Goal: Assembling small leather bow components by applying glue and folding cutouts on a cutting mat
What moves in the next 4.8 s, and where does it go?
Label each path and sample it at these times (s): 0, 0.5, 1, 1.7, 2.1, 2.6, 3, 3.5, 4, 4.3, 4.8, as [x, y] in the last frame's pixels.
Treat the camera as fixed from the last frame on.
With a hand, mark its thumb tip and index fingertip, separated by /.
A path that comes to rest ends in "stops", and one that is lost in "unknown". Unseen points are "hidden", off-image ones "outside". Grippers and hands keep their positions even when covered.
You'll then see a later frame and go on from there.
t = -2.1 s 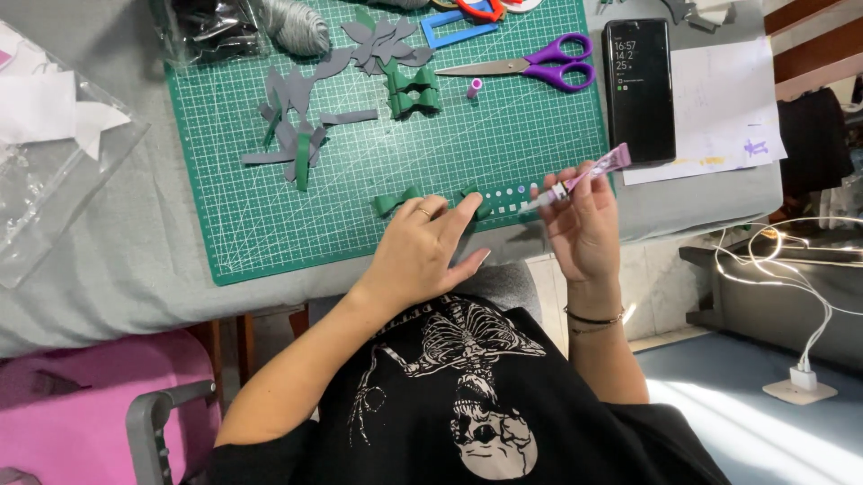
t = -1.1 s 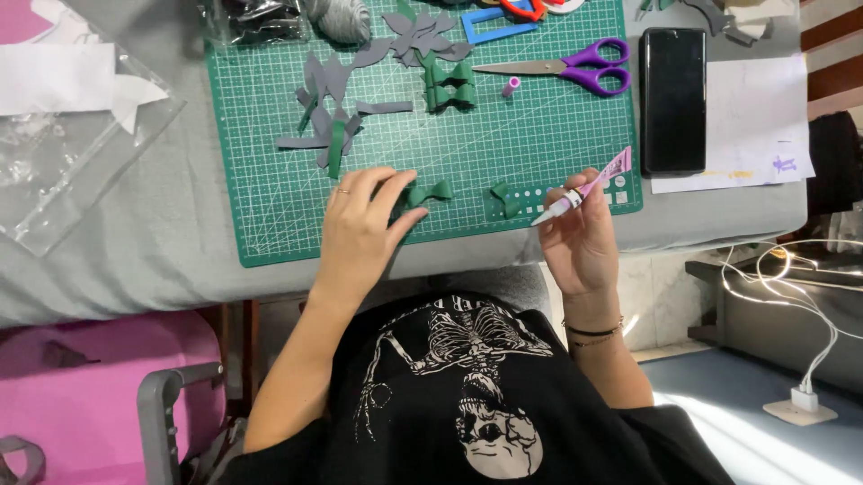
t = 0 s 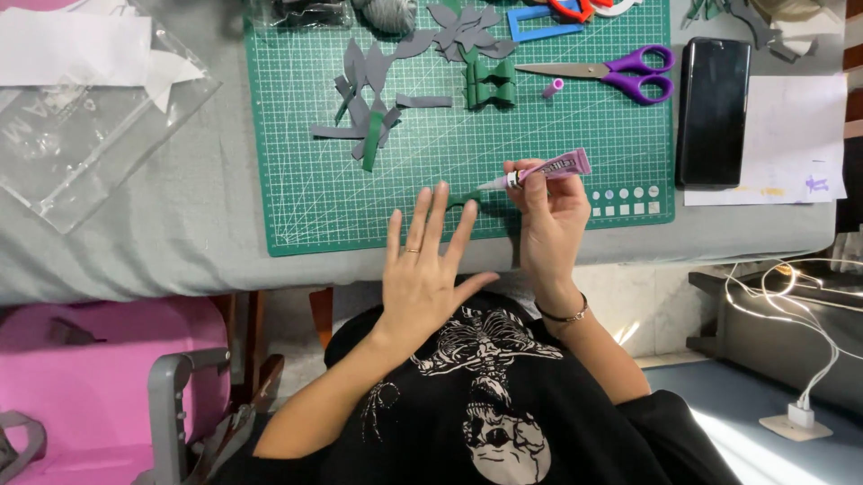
pink glue tube: [542, 170] [510, 173] [504, 175] [504, 182] [505, 184] [556, 173] [599, 144] [586, 148] stops
small green leather bow loop: [545, 202] [545, 202] [545, 202] [545, 202] [545, 202] [545, 202] [545, 202] [545, 202] [514, 194] [485, 203] [463, 203]
left hand: [503, 275]/[475, 202] [506, 273]/[479, 202] [506, 271]/[478, 202] [506, 271]/[478, 202] [506, 271]/[479, 203] [507, 272]/[483, 202] [514, 277]/[499, 217] [538, 186]/[542, 182] [509, 221]/[511, 166] [471, 212]/[479, 189] [452, 208]/[456, 193]
right hand: [533, 172]/[532, 164] [492, 179]/[497, 171] [484, 180]/[490, 174] [482, 184]/[494, 190] [485, 186]/[496, 190] [539, 169]/[536, 174] [600, 133]/[613, 102] [599, 154]/[613, 133] [529, 204]/[533, 187] [499, 208]/[501, 178] [477, 208]/[478, 195]

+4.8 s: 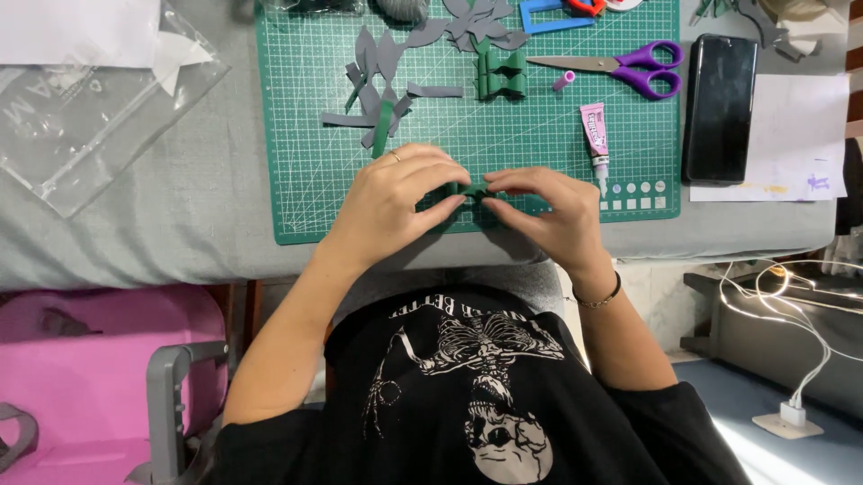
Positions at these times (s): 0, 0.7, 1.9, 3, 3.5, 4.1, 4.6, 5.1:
left hand: [463, 196]/[468, 181] [453, 199]/[465, 190] [448, 193]/[461, 192] [446, 188]/[460, 191] [463, 207]/[466, 190] stops
right hand: [487, 197]/[490, 183] [482, 198]/[480, 192] [482, 194]/[475, 193] [483, 194]/[477, 188] [481, 197]/[472, 192] stops

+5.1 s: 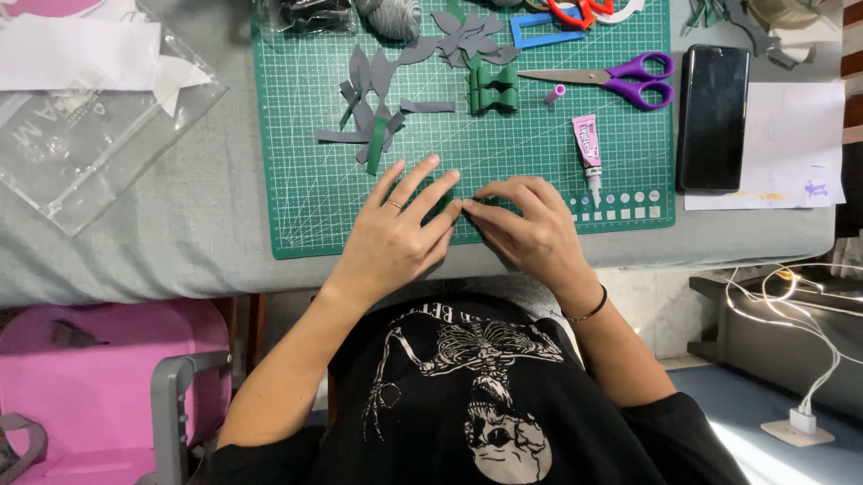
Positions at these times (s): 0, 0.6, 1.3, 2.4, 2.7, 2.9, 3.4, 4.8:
larger green leather bow: [461, 205] [461, 205] [460, 205] [462, 205] [461, 204] [461, 204] [461, 203] [454, 98]
left hand: [454, 224]/[460, 206] [452, 224]/[460, 205] [452, 225]/[460, 206] [453, 225]/[462, 206] [454, 225]/[460, 206] [455, 225]/[461, 206] [453, 224]/[462, 204] [447, 92]/[440, 101]
right hand: [473, 211]/[464, 204] [473, 211]/[465, 204] [473, 211]/[466, 206] [474, 212]/[465, 206] [474, 212]/[465, 204] [474, 212]/[465, 204] [474, 211]/[465, 205] [482, 215]/[495, 192]

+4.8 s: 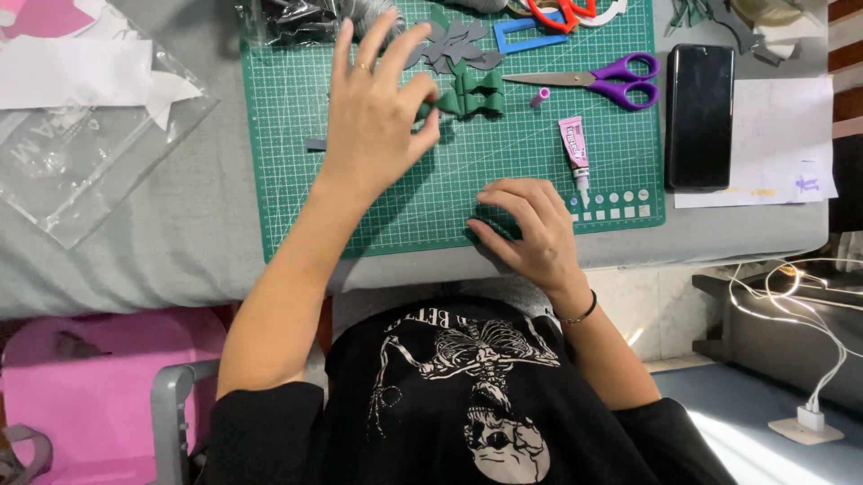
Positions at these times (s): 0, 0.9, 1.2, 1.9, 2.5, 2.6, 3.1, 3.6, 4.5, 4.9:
larger green leather bow: [438, 104] [423, 88] stops
small flat green bow cutout: hidden [480, 55] [480, 55] [462, 128] [443, 205] [432, 202] stops
grey double-leaf leather cutout: [365, 100] [365, 100] [365, 100] [365, 100] [365, 100] [365, 100] [365, 100] [366, 102] [455, 90] [495, 187]
left hand: [431, 98]/[424, 107] [408, 272]/[392, 276] [375, 297]/[370, 308] [371, 225]/[363, 221] [377, 212]/[390, 203] [380, 212]/[392, 203] [392, 218]/[390, 206] [388, 220]/[386, 211] [377, 205]/[377, 192] [405, 214]/[406, 204]
right hand: [469, 218]/[480, 195] [486, 22]/[488, 15] [482, 34]/[484, 18] unknown

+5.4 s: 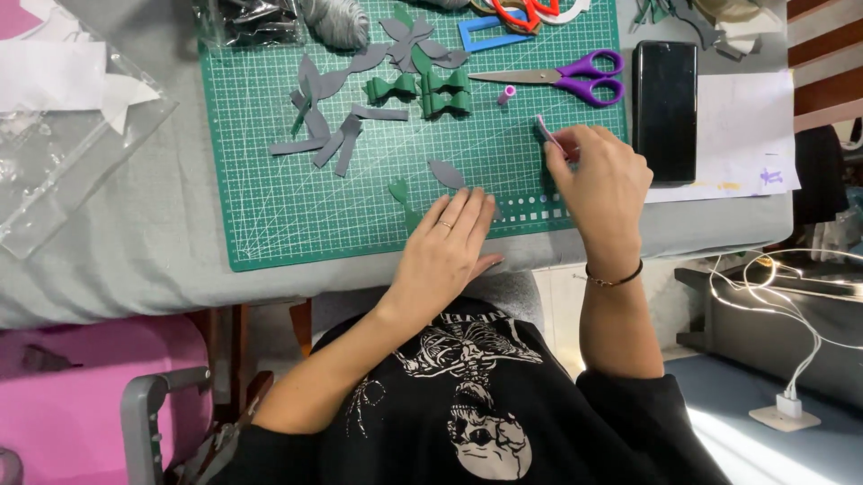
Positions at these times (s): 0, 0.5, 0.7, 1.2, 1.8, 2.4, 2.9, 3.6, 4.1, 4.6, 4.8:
pink glue tube: [553, 140] [578, 162] [572, 170] [546, 184] [517, 195] [515, 196] [514, 193] [516, 193] [552, 161] [553, 144] [553, 144]
left hand: [502, 256]/[492, 200] [477, 243]/[485, 207] [476, 220]/[485, 207] [462, 204]/[469, 203] [442, 250]/[469, 216] [438, 249]/[468, 215] [437, 249]/[468, 215] [438, 249]/[468, 215] [458, 212]/[465, 211] [464, 200]/[457, 205] [465, 205]/[462, 206]
right hand: [548, 147]/[558, 143] [584, 163]/[586, 149] [575, 170]/[573, 159] [542, 184]/[541, 178] [501, 198]/[512, 198] [499, 196]/[511, 197] [501, 196]/[512, 196] [502, 196]/[513, 194] [547, 157]/[554, 142] [514, 185]/[510, 177] [496, 200]/[492, 203]

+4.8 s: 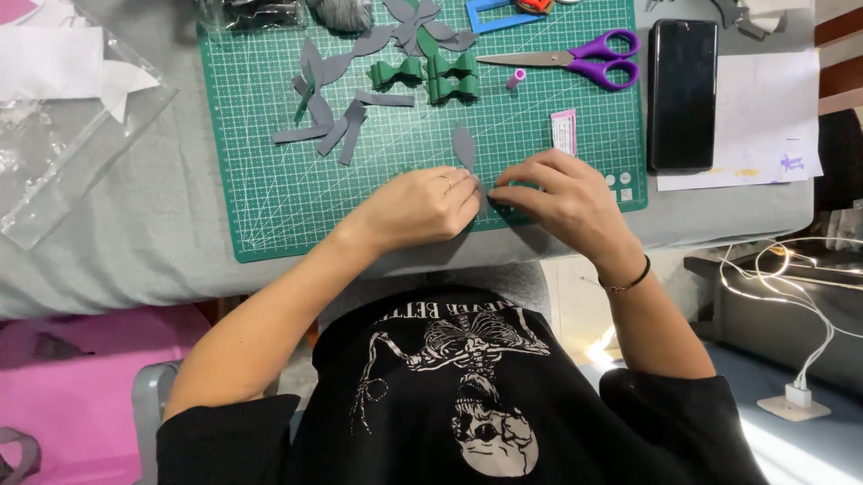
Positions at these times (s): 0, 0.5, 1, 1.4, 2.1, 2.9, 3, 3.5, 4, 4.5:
left hand: [471, 195]/[467, 195] [473, 199]/[475, 191] [471, 207]/[479, 193] [468, 201]/[474, 190] [467, 184]/[466, 195] [461, 244]/[478, 202] stops
right hand: [503, 190]/[499, 193] [493, 191]/[494, 193] [492, 194]/[492, 195] [492, 196]/[495, 193] [488, 196]/[493, 183] [492, 199]/[500, 194] [491, 199]/[499, 194] [487, 192]/[495, 192] stops

